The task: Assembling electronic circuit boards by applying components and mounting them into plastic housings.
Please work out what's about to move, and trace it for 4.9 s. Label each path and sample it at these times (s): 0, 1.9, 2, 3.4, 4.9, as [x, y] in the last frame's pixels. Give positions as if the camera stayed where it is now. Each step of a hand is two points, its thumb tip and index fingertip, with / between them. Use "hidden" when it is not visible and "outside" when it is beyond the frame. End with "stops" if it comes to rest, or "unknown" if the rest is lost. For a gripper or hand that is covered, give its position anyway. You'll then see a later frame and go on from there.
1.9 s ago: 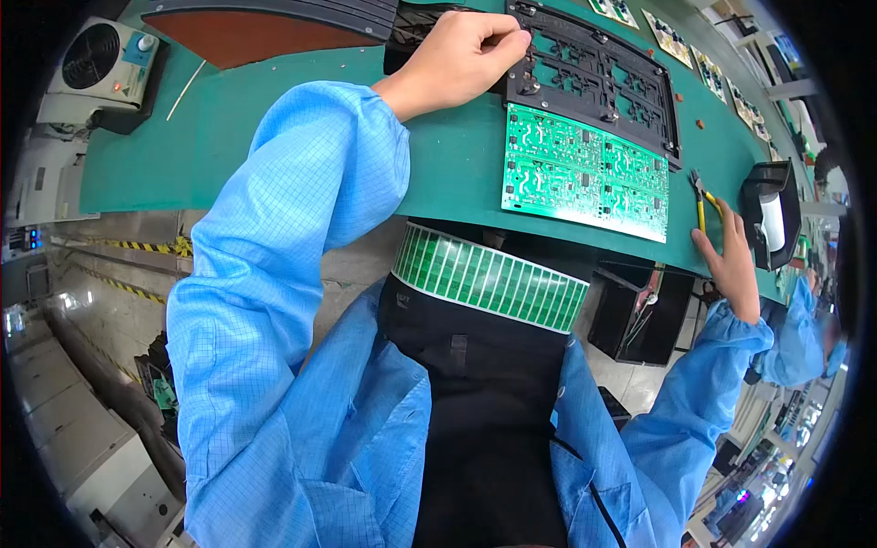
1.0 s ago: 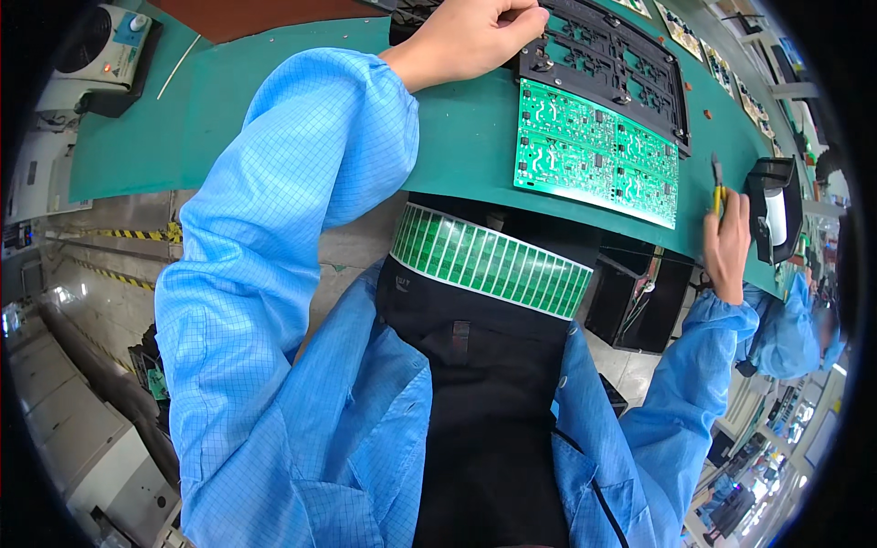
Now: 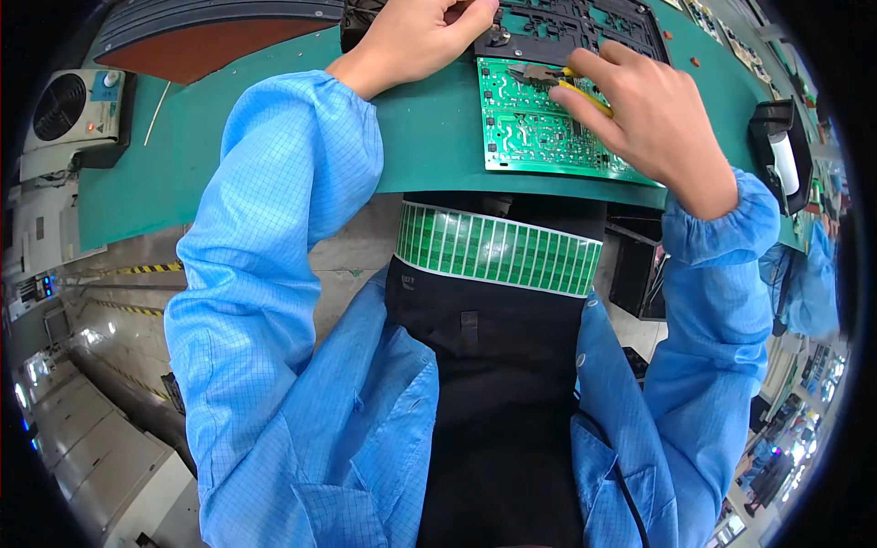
yellow-handled cutters: [562, 84] hidden hidden [567, 136] [729, 174]
circuit board with green underside: [555, 126] [570, 111] [569, 111] [551, 118] [567, 126]
right hand: [564, 92]/[579, 66] [634, 154]/[627, 112] [634, 153]/[628, 111] [585, 151]/[601, 114] [604, 187]/[609, 125]

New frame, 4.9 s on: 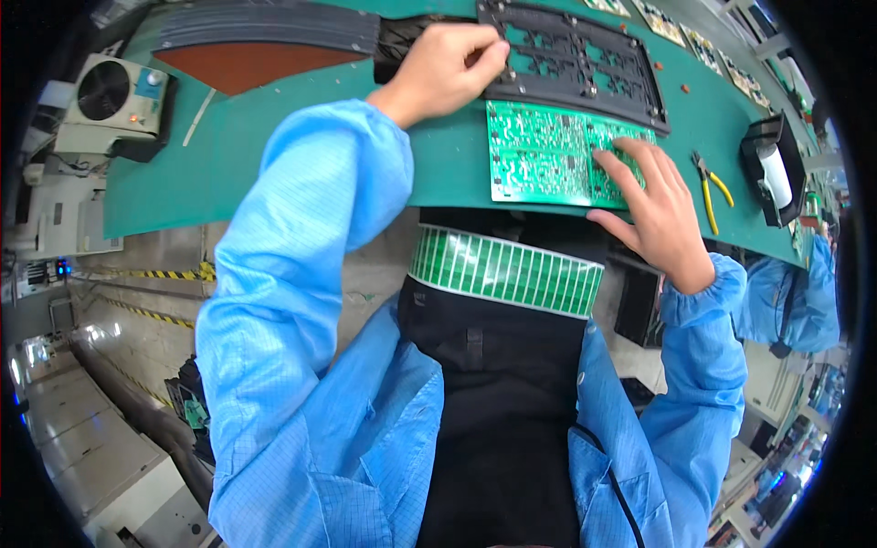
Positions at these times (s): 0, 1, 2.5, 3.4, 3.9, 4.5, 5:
circuit board with green underside: [569, 156] outside [296, 6] outside [271, 2] [276, 2] outside
left hand: [505, 51]/[488, 57] [251, 58]/[268, 78] [316, 101]/[323, 90] outside outside outside outside
right hand: [602, 211]/[605, 155] outside outside outside outside outside outside

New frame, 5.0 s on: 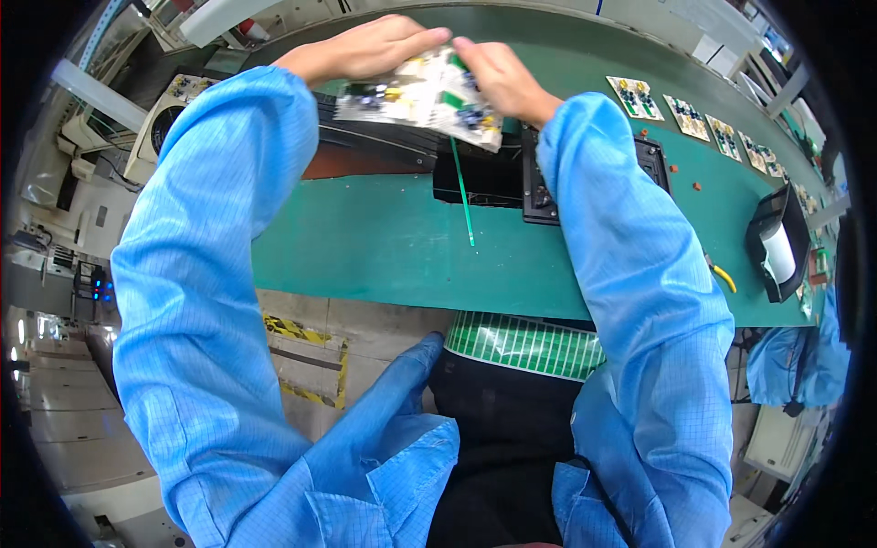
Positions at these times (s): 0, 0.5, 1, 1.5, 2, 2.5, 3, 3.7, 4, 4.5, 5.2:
circuit board with green underside: [418, 93] [522, 76] [510, 73] [526, 71] stops
left hand: [446, 39]/[411, 62] [522, 58]/[526, 62] [481, 77]/[465, 75] [475, 173]/[467, 166] [466, 162]/[467, 151] [474, 200]/[471, 185] [488, 206]/[485, 198] [237, 71]/[228, 73] [232, 86]/[225, 86] [236, 94]/[228, 95] [227, 98]/[216, 106]
right hand: [449, 45]/[456, 69] [585, 76]/[591, 90] [580, 82]/[597, 84] [566, 86]/[568, 72] [547, 314]/[535, 280] [550, 310]/[535, 268] [554, 309]/[539, 268] [545, 318]/[523, 270] [567, 328]/[543, 285] [567, 330]/[553, 315] [555, 331]/[540, 302]

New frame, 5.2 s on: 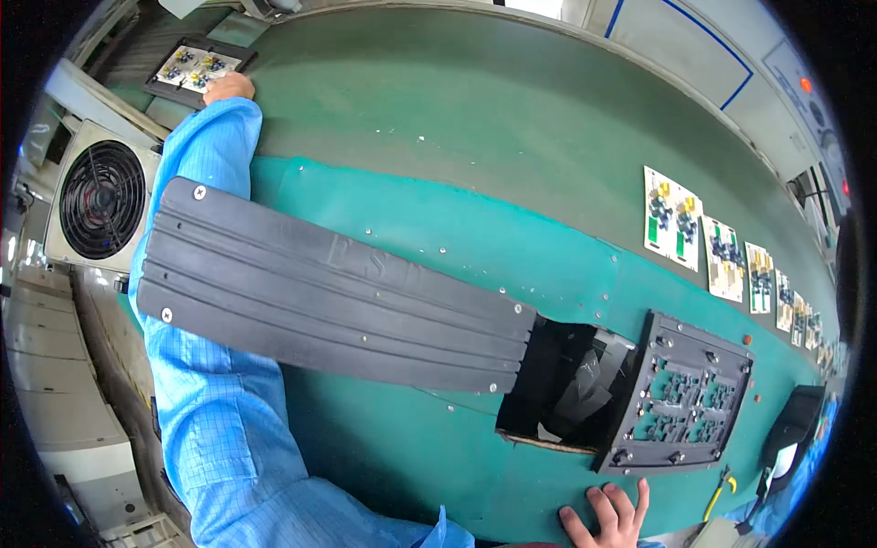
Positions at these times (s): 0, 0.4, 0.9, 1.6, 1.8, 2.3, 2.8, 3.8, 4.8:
black carrier tray with white circuit panel: [197, 70] [305, 58] [472, 96] [744, 216] [772, 416] [718, 434] [696, 381] [614, 470] [614, 470]
sheet of green stickers: [528, 508] [528, 508] [528, 508] [528, 508] [528, 508] [528, 508] [528, 508] [528, 508] outside
left hand: [245, 76]/[232, 82] [383, 70]/[372, 64] [390, 119]/[385, 96] [534, 81]/[547, 36] [691, 326]/[718, 319] [658, 411]/[658, 385] [641, 416]/[602, 374] outside outside
right hand: [567, 534]/[566, 512] [564, 526]/[566, 494] [571, 515]/[562, 490] [569, 500]/[565, 488] [557, 504]/[565, 492] [655, 504]/[680, 505] [739, 387]/[733, 382] [628, 514]/[628, 513] outside

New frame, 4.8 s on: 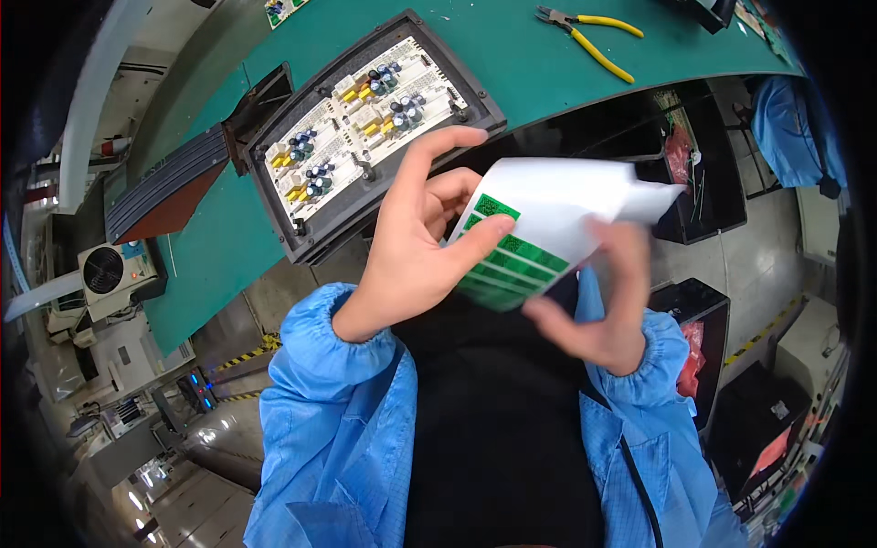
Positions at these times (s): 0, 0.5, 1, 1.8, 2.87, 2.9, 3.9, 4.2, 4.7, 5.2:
sheet of green stickers: [528, 233] [505, 255] [519, 249] [540, 254] [468, 237] [465, 239] [451, 250] stops
green sticker: hidden hidden hidden hidden [453, 160] [421, 154] [335, 130] stops
green sticker: hidden hidden hidden hidden [336, 158] [313, 160] [272, 137] [264, 127] [376, 58] [403, 74]
green sticker: hidden hidden hidden [612, 189] [355, 68] [325, 79] [264, 94] [296, 62] [361, 13] [382, 26]
green sticker: hidden [556, 243] [583, 175] [641, 146] [303, 75] [274, 91] [231, 122] [256, 83] [311, 18] [339, 26]
left hand: [512, 228]/[491, 147] [525, 246]/[524, 206] [532, 235]/[493, 222] [541, 233]/[506, 240] [610, 265]/[617, 230] [586, 275]/[595, 240] [230, 96]/[239, 98] [222, 103]/[232, 105] [218, 102]/[232, 102] [235, 100]/[249, 102]
right hand: [538, 302]/[582, 226] [549, 270]/[551, 239] [566, 257]/[587, 178] [584, 240]/[622, 153] [444, 122]/[341, 40] [407, 121]/[306, 59] [312, 129]/[261, 95] [310, 130]/[251, 98] [400, 10]/outside [432, 48]/[361, 15]

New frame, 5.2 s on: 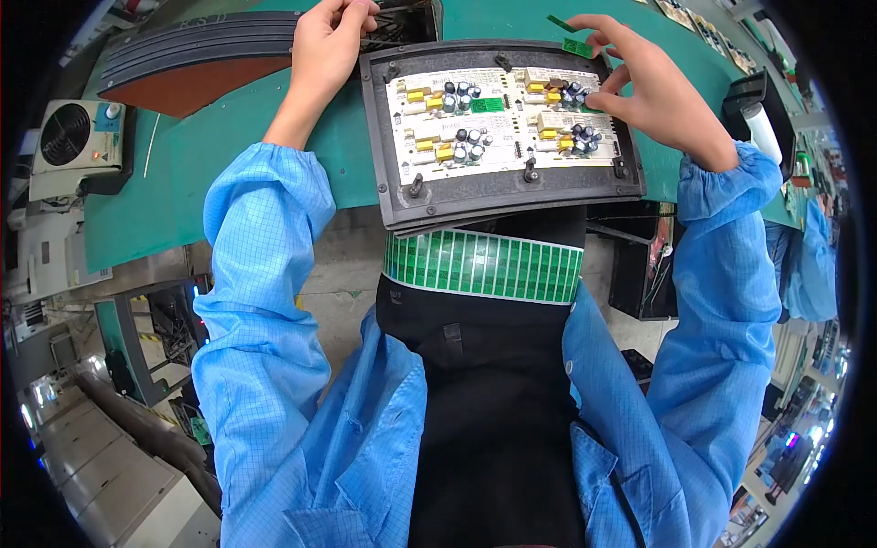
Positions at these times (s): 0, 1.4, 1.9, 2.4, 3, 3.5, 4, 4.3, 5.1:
black carrier tray with white circuit panel: [502, 126] [502, 126] [502, 126] [502, 126] [502, 126] [500, 113] [496, 115] [496, 114] [512, 111]
green sticker: [577, 48] hidden hidden hidden hidden hidden [613, 155] stops
green sticker: [560, 23] [607, 101] [499, 150] stops
right hand: [598, 94]/[571, 26] [615, 130]/[619, 84] [514, 150]/[530, 140] [507, 148]/[519, 136] [529, 145]/[549, 104] [605, 189]/[622, 151] [603, 158]/[623, 129] [502, 62]/[510, 37] [555, 75]/[557, 60]

